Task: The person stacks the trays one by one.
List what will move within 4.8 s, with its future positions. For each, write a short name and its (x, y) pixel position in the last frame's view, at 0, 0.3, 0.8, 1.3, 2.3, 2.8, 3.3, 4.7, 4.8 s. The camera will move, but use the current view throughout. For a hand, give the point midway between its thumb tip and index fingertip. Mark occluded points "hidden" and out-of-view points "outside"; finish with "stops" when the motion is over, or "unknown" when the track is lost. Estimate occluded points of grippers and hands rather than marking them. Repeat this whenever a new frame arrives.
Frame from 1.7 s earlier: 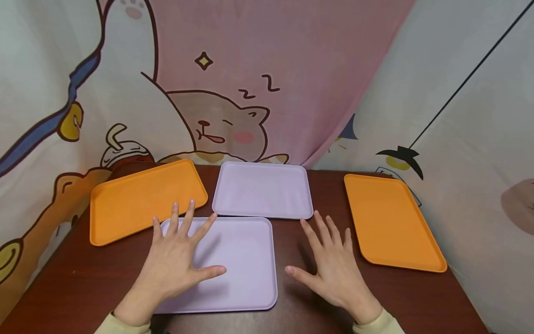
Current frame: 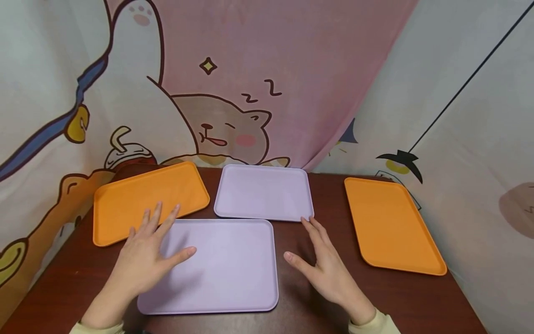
lavender plastic tray: (213, 263) (213, 263) (213, 263) (213, 263) (213, 263) (212, 264) (213, 263) (232, 265) (234, 265)
right hand: (301, 235) (298, 236) (295, 236) (291, 238) (283, 245) (285, 245) (284, 245) (301, 250) (303, 251)

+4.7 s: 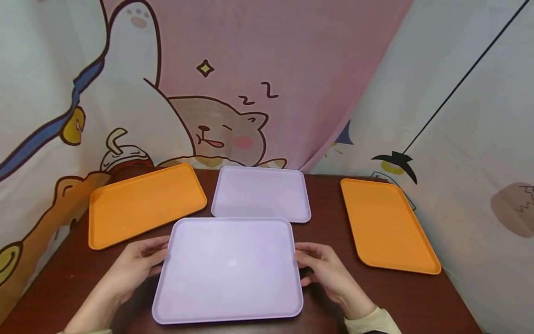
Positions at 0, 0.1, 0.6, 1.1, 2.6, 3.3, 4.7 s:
lavender plastic tray: (229, 266) (231, 266) (238, 265) (245, 264) (258, 264) stops
left hand: (174, 246) (175, 246) (180, 244) (189, 241) (207, 244) stops
right hand: (298, 251) (300, 251) (307, 253) (316, 253) (324, 255) (322, 259) (322, 259)

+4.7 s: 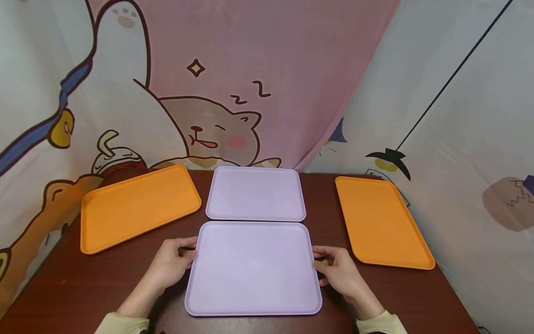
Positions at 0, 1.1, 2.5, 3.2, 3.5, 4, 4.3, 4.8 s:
left hand: (203, 247) (193, 226) (214, 180) (214, 184) (215, 184) (216, 179) stops
right hand: (317, 258) (327, 242) (312, 191) (305, 190) (305, 191) (307, 187) (310, 184) (315, 186)

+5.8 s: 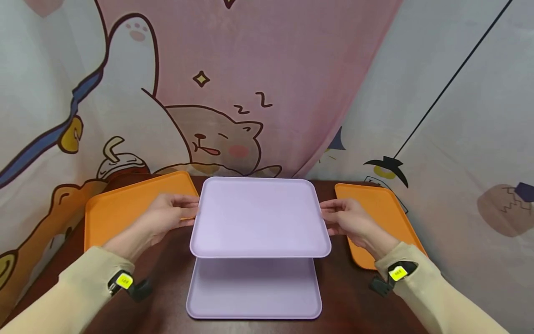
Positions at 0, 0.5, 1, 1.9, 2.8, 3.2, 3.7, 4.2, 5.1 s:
lavender plastic tray: (259, 215) (259, 235) (257, 250) (257, 260) (257, 265) stops
left hand: (206, 207) (203, 225) (201, 240) (202, 249) (203, 254) (202, 255) (203, 257) stops
right hand: (325, 210) (326, 227) (324, 243) (323, 254) unknown

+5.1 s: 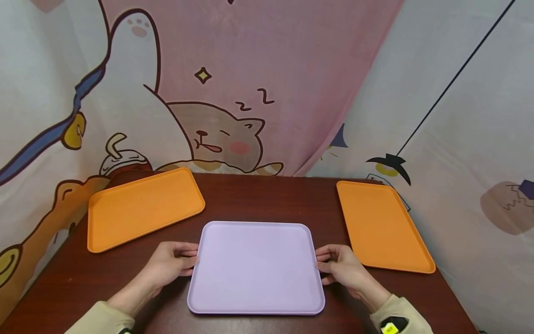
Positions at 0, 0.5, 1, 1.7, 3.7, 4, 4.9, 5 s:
left hand: (205, 255) (205, 255) (197, 249) (146, 222) (93, 221) (95, 223) (96, 216) (95, 214)
right hand: (320, 261) (320, 261) (321, 256) (315, 219) (204, 192) (207, 191) (213, 187) (214, 187)

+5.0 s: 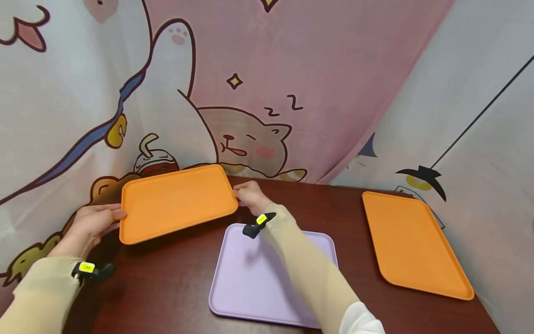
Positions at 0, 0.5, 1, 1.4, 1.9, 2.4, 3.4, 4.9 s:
orange plastic tray: (179, 202) (184, 203) (201, 207) (215, 209) (235, 210) (250, 212) (268, 225) (281, 239)
left hand: (128, 209) (133, 205) (150, 206) (164, 203) (183, 201) (196, 202) (214, 210) (224, 224)
right hand: (238, 190) (244, 196) (263, 204) (279, 208) (300, 215) (317, 220) (337, 241) (353, 256)

